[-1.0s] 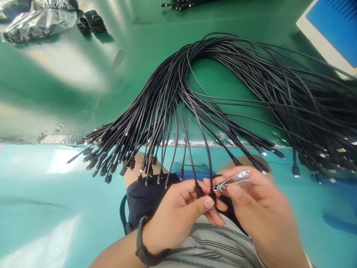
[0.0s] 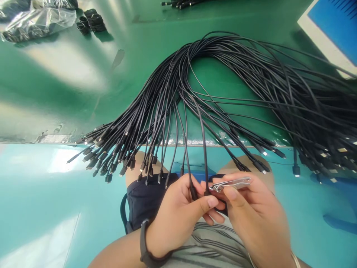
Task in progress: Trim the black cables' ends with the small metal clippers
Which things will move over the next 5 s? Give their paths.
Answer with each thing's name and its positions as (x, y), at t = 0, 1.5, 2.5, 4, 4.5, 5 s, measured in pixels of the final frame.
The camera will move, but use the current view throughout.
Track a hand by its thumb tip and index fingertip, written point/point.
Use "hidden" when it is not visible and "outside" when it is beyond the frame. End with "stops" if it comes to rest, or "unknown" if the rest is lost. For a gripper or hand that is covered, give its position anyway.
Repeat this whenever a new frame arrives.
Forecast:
small metal nail clippers: (230, 184) (222, 170) (219, 173) (216, 162) (215, 163) (214, 169)
black cable with connectors: (185, 143) (193, 139) (187, 139) (191, 134) (192, 134) (189, 134)
left hand: (221, 196)/(202, 196) (216, 188)/(217, 195) (219, 190)/(195, 195) (201, 176)/(201, 173) (201, 176)/(200, 173) (203, 177)/(195, 183)
right hand: (224, 182)/(225, 181) (219, 167)/(216, 168) (215, 169)/(214, 167) (211, 161)/(210, 158) (209, 162)/(209, 159) (206, 171)/(207, 165)

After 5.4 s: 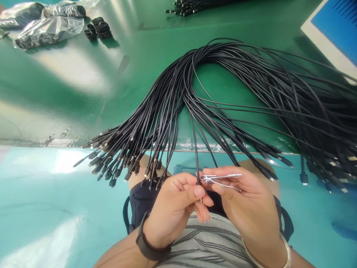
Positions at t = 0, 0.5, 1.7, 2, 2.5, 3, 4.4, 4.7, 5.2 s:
small metal nail clippers: (220, 179) (222, 175) (220, 167) (215, 172) (244, 170) (208, 164) (213, 176) (210, 176) (209, 175)
black cable with connectors: (195, 143) (196, 143) (198, 142) (201, 142) (209, 148) hidden hidden hidden hidden
bunch of three black cables: hidden hidden hidden hidden hidden (179, 147) (186, 146) (187, 146) (188, 144)
left hand: (205, 185)/(200, 191) (209, 188)/(199, 191) (205, 182)/(215, 191) (204, 194)/(206, 191) (160, 178)/(163, 182) (176, 180)/(189, 189) (202, 194)/(194, 193) (197, 191)/(194, 195) (195, 189)/(202, 197)
right hand: (210, 183)/(213, 175) (215, 175)/(220, 170) (216, 163)/(216, 164) (210, 174)/(210, 172) (233, 176)/(231, 169) (201, 167)/(202, 163) (206, 176)/(206, 171) (204, 175)/(204, 172) (205, 172)/(205, 173)

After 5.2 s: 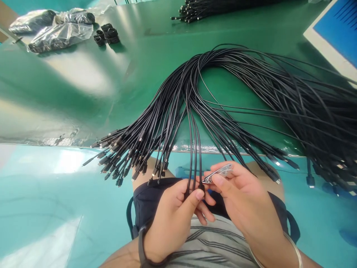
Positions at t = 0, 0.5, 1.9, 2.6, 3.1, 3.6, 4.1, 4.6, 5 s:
small metal nail clippers: (218, 174) (223, 177) (227, 193) (230, 176) (239, 174) (227, 188) (225, 187) (227, 190) (225, 192)
bunch of three black cables: (196, 144) (196, 145) (197, 144) (199, 146) (200, 149) (195, 150) (196, 150) (193, 151) (193, 151)
left hand: (203, 188)/(210, 196) (199, 186)/(209, 195) (200, 187)/(210, 201) (205, 187)/(215, 199) (210, 198)/(211, 201) (214, 199)/(202, 203) (212, 199)/(203, 204) (219, 204)/(206, 200) (221, 200)/(199, 203)
right hand: (214, 172)/(213, 173) (219, 179)/(218, 173) (217, 194)/(226, 187) (226, 179)/(225, 172) (232, 174)/(230, 169) (221, 188)/(219, 184) (220, 184)/(219, 184) (221, 190)/(220, 186) (216, 192)/(214, 189)

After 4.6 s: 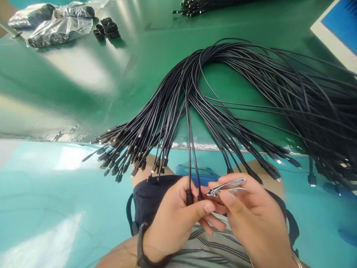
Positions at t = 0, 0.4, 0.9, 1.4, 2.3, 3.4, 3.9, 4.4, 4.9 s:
small metal nail clippers: (226, 188) (224, 189) (219, 191) (249, 180) (226, 181) (226, 184) (228, 191) outside (202, 159)
bunch of three black cables: (192, 147) (192, 148) (194, 148) (199, 149) (201, 149) (200, 149) (211, 149) hidden hidden
left hand: (217, 201)/(204, 197) (219, 197)/(197, 200) (222, 203)/(202, 201) (210, 195)/(219, 201) (213, 198)/(216, 201) (218, 203)/(198, 204) (222, 207)/(212, 203) (163, 168)/(160, 153) (175, 166)/(179, 159)
right hand: (220, 187)/(219, 183) (214, 189)/(213, 186) (215, 196)/(212, 191) (238, 177)/(238, 175) (217, 177)/(218, 178) (217, 180)/(218, 179) (223, 193)/(218, 187) (310, 168)/(299, 164) (194, 161)/(195, 154)

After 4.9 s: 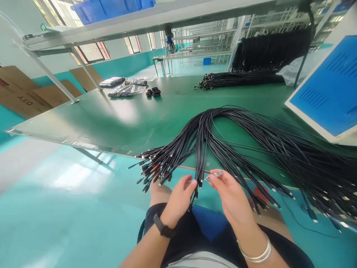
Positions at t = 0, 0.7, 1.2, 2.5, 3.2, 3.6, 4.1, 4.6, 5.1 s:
small metal nail clippers: (216, 175) (227, 168) (224, 164) (226, 167) (224, 166) (227, 168) (232, 171) (225, 169) (225, 170)
bunch of several black cables: (200, 160) (202, 154) (204, 151) (203, 152) (206, 154) (208, 159) (206, 159) (205, 156) (205, 156)
left hand: (196, 180)/(197, 178) (209, 168)/(213, 174) (217, 173)/(217, 174) (224, 178)/(217, 178) (226, 178)/(219, 183) (221, 186)/(223, 186) (218, 181)/(219, 183) stops
right hand: (211, 174)/(210, 172) (223, 167)/(223, 166) (224, 162)/(222, 163) (223, 165)/(221, 167) (222, 164)/(220, 167) unknown

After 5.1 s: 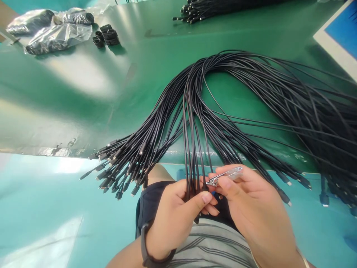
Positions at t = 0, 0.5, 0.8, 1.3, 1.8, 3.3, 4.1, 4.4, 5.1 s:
small metal nail clippers: (225, 176) (228, 179) (226, 180) (229, 178) (270, 173) (247, 171) (225, 203) (230, 196) (231, 194)
bunch of several black cables: (192, 150) (188, 151) (187, 152) (192, 153) (193, 158) (195, 163) (194, 163) (197, 162) (192, 163)
left hand: (213, 192)/(216, 196) (220, 199)/(200, 196) (221, 196)/(201, 193) (228, 202)/(203, 201) (207, 201)/(206, 199) (219, 216)/(214, 214) (209, 207)/(213, 210) (218, 213)/(212, 208) (219, 209)/(202, 207)
right hand: (219, 175)/(216, 173) (223, 176)/(220, 174) (219, 178)/(217, 174) (223, 175)/(219, 173) (255, 175)/(255, 171) (237, 167)/(235, 165) (215, 199)/(217, 201) (223, 194)/(225, 193) (223, 192)/(223, 188)

